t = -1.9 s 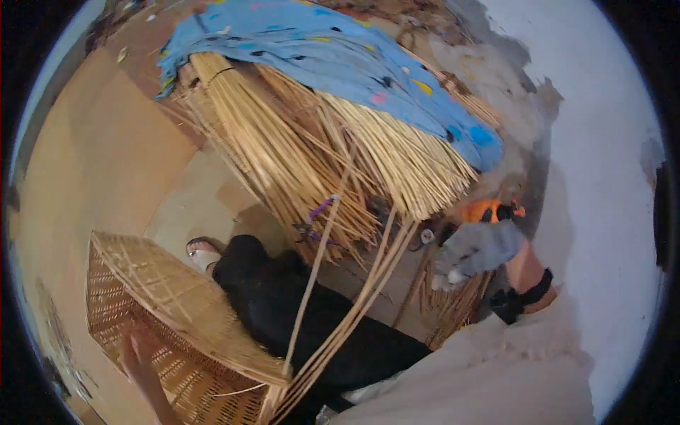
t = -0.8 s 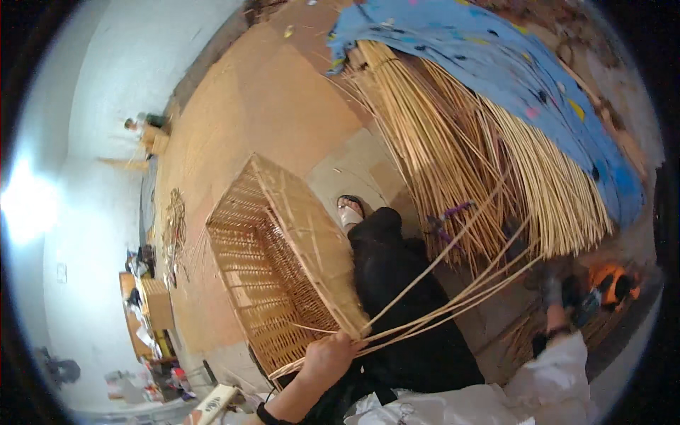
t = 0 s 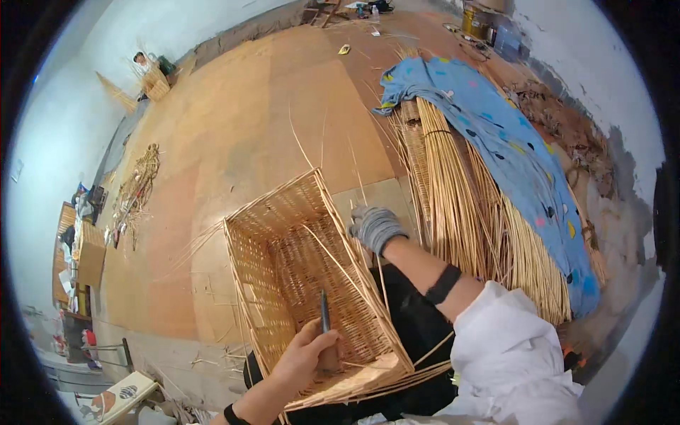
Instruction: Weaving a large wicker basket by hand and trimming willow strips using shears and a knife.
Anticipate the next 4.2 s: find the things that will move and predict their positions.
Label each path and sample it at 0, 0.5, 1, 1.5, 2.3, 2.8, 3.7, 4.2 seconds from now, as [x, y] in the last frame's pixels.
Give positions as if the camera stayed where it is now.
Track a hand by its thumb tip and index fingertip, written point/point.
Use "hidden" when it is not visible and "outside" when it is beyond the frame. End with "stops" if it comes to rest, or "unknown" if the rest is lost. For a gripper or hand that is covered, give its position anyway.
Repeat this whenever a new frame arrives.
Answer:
large rectangular wicker basket: [310, 292] [311, 285] [306, 275] [309, 267] [308, 268] [313, 260] [308, 267] [305, 276]
knife with dark blade and wooden handle: [327, 335] [317, 286] [313, 275] [320, 271] [298, 258] [304, 254] [323, 239] [327, 237]
long thin willow strip: [335, 260] [335, 260] [327, 253] [324, 247] [320, 254] [325, 254] [308, 236] [309, 238]
left hand: [335, 332]/[333, 323] [311, 283]/[321, 276] [313, 288]/[314, 273] [318, 287]/[319, 271] [296, 261]/[307, 258] [301, 262]/[311, 251] [317, 257]/[315, 250] [319, 261]/[318, 252]
right hand: [355, 223]/[357, 211] [360, 230]/[354, 221] [356, 252]/[350, 236] [360, 249]/[357, 231] [351, 245]/[350, 232] [357, 243]/[353, 231] [332, 249]/[350, 226] [343, 244]/[345, 235]

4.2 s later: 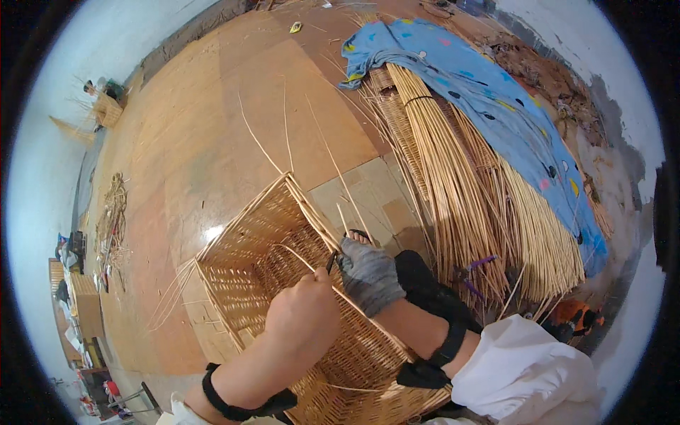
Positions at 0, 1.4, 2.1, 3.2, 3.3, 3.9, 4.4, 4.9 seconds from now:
knife with dark blade and wooden handle: [327, 268] [332, 339] [332, 339] [332, 339] [342, 335] [280, 297] [294, 287] [285, 262]
short willow stick: [343, 222] [336, 227] [322, 234] [341, 218] [334, 221] [326, 229] [327, 230] [324, 234]
long thin willow strip: [302, 260] [335, 282] [309, 273] [324, 269] [321, 275] [320, 278] [320, 279] [322, 285]
left hand: [325, 300]/[319, 286] [386, 360]/[390, 329] [305, 239]/[310, 226] [317, 269]/[308, 258] [340, 332]/[332, 320] [290, 316]/[287, 291] [303, 306]/[292, 273] [288, 282]/[284, 281]
right hand: [344, 259]/[343, 247] [353, 254]/[355, 248] [350, 258]/[342, 244] [339, 227]/[331, 212] [335, 228]/[327, 213] [328, 241]/[320, 222] [328, 240]/[321, 221] [323, 247]/[318, 224]

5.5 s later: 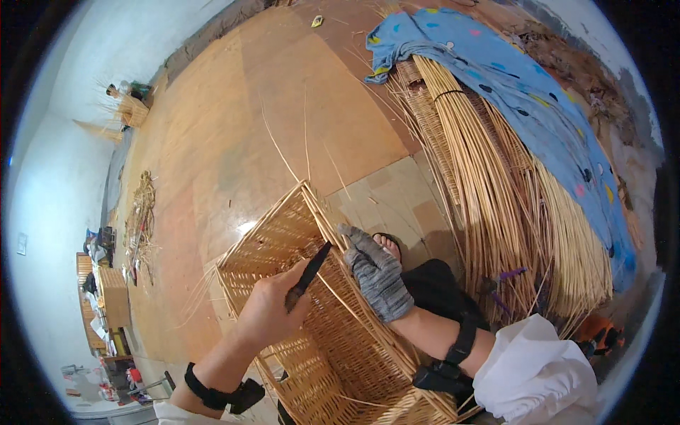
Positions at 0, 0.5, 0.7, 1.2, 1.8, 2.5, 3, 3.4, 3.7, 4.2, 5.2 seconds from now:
large rectangular wicker basket: [324, 313] [327, 310] [327, 308] [329, 311] [334, 314] [322, 324] [277, 376] outside outside outside outside
knife with dark blade and wooden handle: [303, 282] [294, 275] [295, 273] [314, 255] [323, 252] [443, 270] [421, 262] [522, 362] hidden hidden hidden
long thin willow strip: [336, 297] [338, 295] [341, 295] [346, 297] [353, 298] [312, 270] [310, 344] outside outside outside outside
left hand: [307, 295]/[309, 265] [299, 290]/[311, 257] [297, 285]/[304, 260] [301, 283]/[304, 252] [311, 288]/[308, 261] [363, 265]/[349, 246] [414, 383]/[388, 333] outside outside outside outside
right hand: [348, 255]/[346, 229] [343, 256]/[333, 237] [337, 258]/[330, 237] [333, 257]/[347, 240] [332, 241]/[341, 229] [440, 294]/[437, 295] [399, 292]/[394, 294] [498, 364]/[489, 357] unknown

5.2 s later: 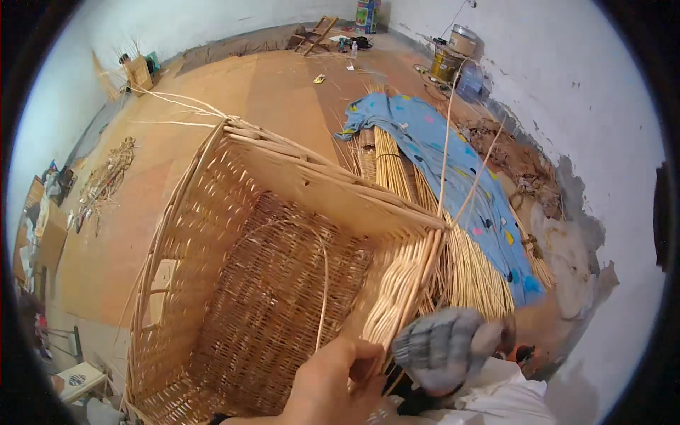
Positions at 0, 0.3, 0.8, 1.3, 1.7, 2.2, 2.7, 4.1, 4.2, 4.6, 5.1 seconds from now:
large rectangular wicker basket: [276, 282] [265, 292] [264, 285] [269, 284] [258, 299] [249, 301] [245, 316] [254, 266] [263, 260] [255, 265] [264, 268]
knife with dark blade and wooden handle: [510, 331] [457, 355] [371, 377] [362, 379] [492, 359] [369, 395] [383, 396] [421, 294] [413, 317] [388, 358] [433, 339]
long thin willow strip: [326, 271] [322, 269] [324, 266] [325, 267] [315, 278] [320, 288] [312, 283] [278, 228] [283, 222] [278, 233] [280, 223]
left hand: [374, 370]/[372, 347] [348, 400]/[337, 371] [359, 397]/[349, 377] [361, 399]/[351, 376] [317, 422]/[320, 387] outside/[329, 389] [135, 297]/[119, 274] [341, 270]/[328, 272] [349, 264]/[332, 268] [354, 258]/[329, 265] [316, 277]/[315, 241]
right hand: [472, 355]/[451, 372] [520, 364]/[478, 377] outside/[413, 424] outside/[407, 421] [430, 355]/[419, 328] [361, 376]/[329, 367] [356, 369]/[332, 355] [416, 307]/[409, 310] [419, 327]/[416, 322] [401, 366]/[403, 357] [434, 355]/[436, 352]

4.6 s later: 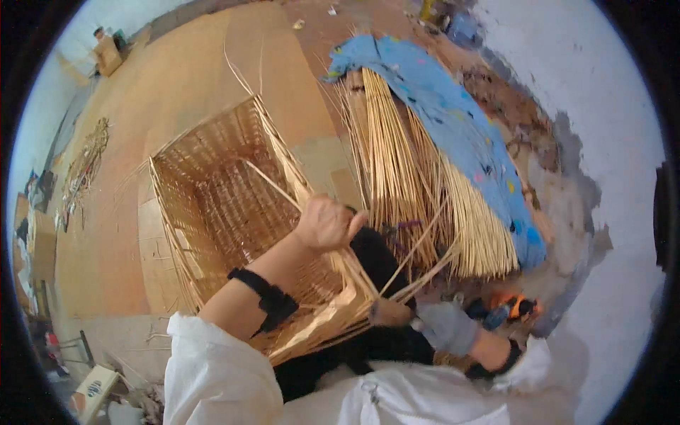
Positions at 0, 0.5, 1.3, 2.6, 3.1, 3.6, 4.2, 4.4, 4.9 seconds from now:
large rectangular wicker basket: [253, 225] [261, 229] [271, 225] [272, 229] [276, 232] [275, 232] [275, 232] [275, 232] [248, 199]
knife with dark blade and wooden handle: [406, 318] [441, 289] hidden hidden hidden hidden hidden hidden hidden
purple-handled shears: [395, 231] [395, 231] [454, 337] [223, 227] [293, 268] [317, 275] [296, 175] [342, 180] [368, 268]
long thin willow strip: [276, 186] [277, 174] [276, 171] [324, 135] [338, 145] [337, 146] hidden hidden hidden
left hand: [364, 208]/[336, 218] [323, 233]/[319, 191] [280, 170]/[286, 169] [335, 209]/[331, 215] [363, 245]/[359, 250] [358, 248]/[353, 259] [88, 123]/[108, 123] [139, 83]/[161, 92] [283, 75]/[268, 71]
right hand: [421, 327]/[421, 316] [443, 306]/[444, 303] [460, 353]/[461, 330] [354, 261]/[358, 281] [407, 323]/[419, 342] [414, 329]/[419, 338] [391, 252]/[406, 253] [371, 258]/[389, 234] [348, 291]/[360, 262]

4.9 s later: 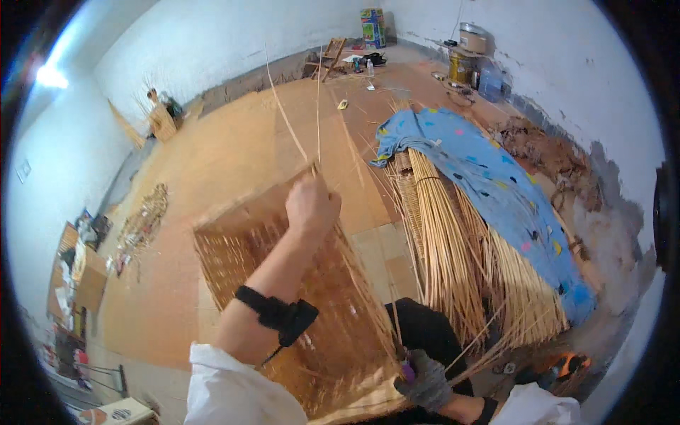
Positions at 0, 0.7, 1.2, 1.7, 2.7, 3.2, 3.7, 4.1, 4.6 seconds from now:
large rectangular wicker basket: [303, 303] [206, 222] [342, 355] [346, 360] [339, 352] stops
purple-handled shears: [405, 365] [508, 148] [443, 268] [459, 278] [445, 357] [476, 350] [461, 354] [416, 387] [399, 381]
bunch of thin willow offcuts: hidden hidden hidden hidden [341, 359] [311, 370] [286, 378] [353, 402] [327, 381]
left hand: [327, 196]/[313, 190] [134, 399]/[119, 379] outside [241, 399]/[252, 393] [356, 381]/[370, 380] [413, 343]/[421, 328] [330, 408]/[343, 413] [354, 417]/[350, 400] [353, 412]/[357, 397]
right hand: [391, 378]/[403, 353] [476, 154]/[474, 159] [426, 284]/[440, 271] [447, 288]/[450, 279] [465, 361]/[468, 347] [481, 361]/[493, 340] [467, 369]/[479, 355] [433, 392]/[436, 370] [424, 384]/[420, 361]

